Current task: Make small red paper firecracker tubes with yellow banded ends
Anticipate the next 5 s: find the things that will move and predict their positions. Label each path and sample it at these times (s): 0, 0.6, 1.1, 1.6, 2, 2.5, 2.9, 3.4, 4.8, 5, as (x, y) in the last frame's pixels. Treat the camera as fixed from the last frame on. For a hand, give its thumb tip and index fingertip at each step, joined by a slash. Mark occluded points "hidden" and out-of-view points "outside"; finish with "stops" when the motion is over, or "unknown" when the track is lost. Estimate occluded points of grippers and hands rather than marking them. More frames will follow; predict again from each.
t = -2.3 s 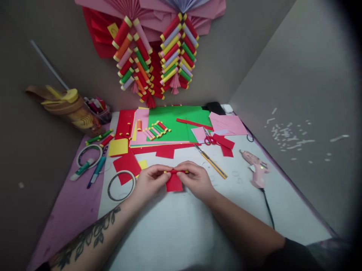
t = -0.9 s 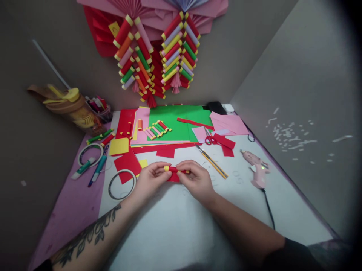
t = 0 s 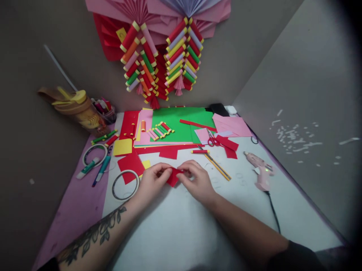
red paper rectangle: (174, 177) (176, 175) (179, 177) (177, 180) (177, 179) (175, 170) (172, 172) stops
left hand: (171, 170)/(173, 171) (169, 170)/(170, 171) (171, 169)/(167, 177) (168, 173)/(170, 173) (171, 186)/(171, 179) (168, 182)/(170, 169) (162, 193)/(167, 182) (164, 191)/(170, 179) (137, 174)/(138, 175) (144, 175)/(143, 173)
right hand: (182, 173)/(180, 168) (182, 172)/(181, 173) (186, 168)/(190, 173) (183, 170)/(186, 175) (181, 175)/(176, 173) (171, 205)/(172, 174) (171, 211)/(168, 178) (178, 197)/(176, 175) (181, 175)/(174, 170) (179, 176)/(174, 170)

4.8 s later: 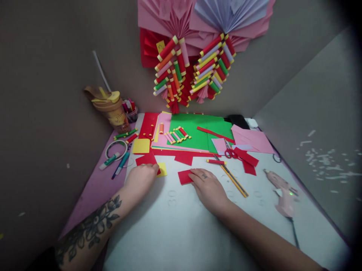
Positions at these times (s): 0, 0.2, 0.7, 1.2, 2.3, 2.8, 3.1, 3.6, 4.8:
red paper rectangle: (186, 177) (186, 176) (191, 171) stops
small yellow paper piece: (162, 169) (163, 169) (172, 168) (192, 192) (187, 186) stops
left hand: (153, 173)/(154, 174) (160, 175)/(158, 173) (164, 177)/(166, 175) (178, 197)/(186, 192) (179, 190)/(177, 195) (178, 190)/(176, 194) (178, 190)/(175, 193) (180, 196)/(181, 194) (178, 198)/(188, 194)
right hand: (195, 181)/(188, 175) (193, 182)/(188, 175) (197, 179)/(192, 174) (203, 192)/(197, 194) (198, 190)/(196, 193) (196, 188)/(196, 191) (196, 188)/(196, 189) (191, 195)/(185, 193) (243, 180)/(239, 171)

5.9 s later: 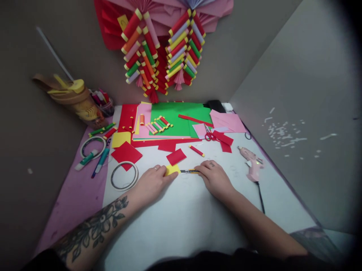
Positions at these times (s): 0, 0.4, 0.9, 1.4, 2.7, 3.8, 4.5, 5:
red paper rectangle: (176, 157) (176, 157) (176, 157) (176, 157) (165, 162) (166, 166) (164, 178) (161, 187)
yellow craft knife: (195, 172) (194, 173) (192, 177) (182, 183) (204, 157) stops
left hand: (165, 181)/(177, 174) (165, 181)/(177, 173) (165, 180)/(177, 173) (163, 179)/(177, 174) (164, 160)/(165, 164) (163, 170)/(166, 168) (162, 169)/(165, 172) (162, 170)/(164, 176)
right hand: (200, 171)/(195, 170) (199, 173)/(194, 172) (198, 176)/(192, 176) (189, 183)/(181, 181) (169, 160)/(171, 164) (170, 166)/(166, 167) (173, 166)/(168, 166) (173, 169)/(164, 171)

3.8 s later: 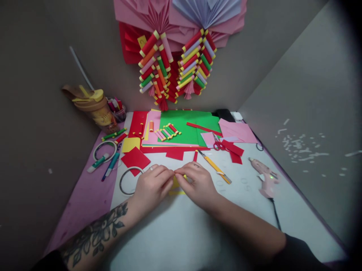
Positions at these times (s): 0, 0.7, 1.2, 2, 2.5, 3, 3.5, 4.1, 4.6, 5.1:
red paper rectangle: (174, 174) (173, 186) (169, 195) (169, 191) (175, 164) (176, 168) (177, 171) (174, 178) stops
narrow yellow paper strip: hidden hidden hidden (161, 198) (171, 160) (174, 163) (177, 166) (175, 171) (174, 175) (173, 176)
left hand: (172, 178)/(175, 176) (171, 177)/(173, 180) (171, 178)/(173, 184) (170, 175)/(172, 180) (171, 169)/(168, 168) (167, 167)/(168, 161) (167, 169)/(169, 163) (171, 178)/(175, 179) (170, 177)/(173, 181) (171, 177)/(172, 181)
right hand: (179, 174)/(175, 175) (182, 175)/(177, 175) (182, 178)/(173, 179) (179, 179)/(175, 174) (187, 161)/(189, 165) (184, 166)/(184, 167) (186, 166)/(187, 171) (177, 179)/(177, 183) (180, 175)/(179, 181) (180, 176)/(180, 182)

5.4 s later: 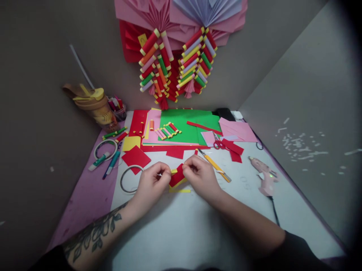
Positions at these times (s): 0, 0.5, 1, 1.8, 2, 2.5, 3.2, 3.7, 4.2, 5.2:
red paper rectangle: (178, 176) (185, 166) (186, 158) (165, 168) (165, 168) (167, 165) (163, 171) (166, 166) (166, 165) (172, 165)
narrow yellow paper strip: (174, 172) (173, 167) (170, 165) (178, 153) (183, 156) (178, 168) (176, 172) (172, 170) (172, 170) (189, 166)
left hand: (168, 172)/(169, 177) (164, 170)/(165, 176) (164, 165)/(164, 169) (160, 157)/(162, 161) (163, 159)/(164, 156) (173, 173)/(174, 173) (174, 179)/(178, 167) (166, 162)/(166, 160) (166, 165)/(168, 156) (165, 169)/(176, 166)
right hand: (187, 166)/(186, 171) (194, 158)/(193, 161) (195, 152)/(196, 157) (185, 164)/(186, 168) (185, 162)/(188, 164) (183, 165)/(186, 168) (182, 170)/(182, 174) (180, 190)/(175, 192) (178, 170)/(177, 172) (179, 168)/(186, 166)

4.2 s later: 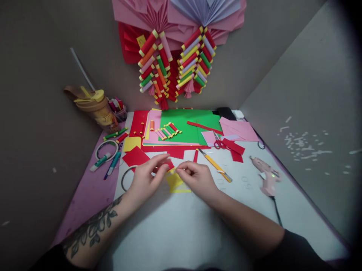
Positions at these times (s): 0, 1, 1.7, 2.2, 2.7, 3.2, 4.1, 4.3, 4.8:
red paper rectangle: (166, 166) (172, 166) (173, 176) (173, 180) (176, 183) (177, 184) (178, 185) (178, 185) (174, 179)
narrow yellow paper strip: (173, 171) (189, 167) (177, 170) (183, 169) (183, 170) (183, 170) (183, 170) (183, 170) (175, 169)
left hand: (166, 166)/(168, 156) (165, 169)/(176, 167) (172, 170)/(175, 169) (173, 171)/(175, 169) (176, 173)/(177, 174) (178, 173)/(177, 174) (179, 174)/(177, 176) (179, 174)/(177, 177) (170, 169)/(170, 173)
right hand: (178, 170)/(177, 173) (179, 169)/(186, 167) (176, 171)/(179, 174) (177, 169)/(183, 173) (178, 170)/(184, 174) (178, 169)/(184, 173) (177, 171)/(184, 174) (177, 171)/(184, 174) (179, 169)/(182, 171)

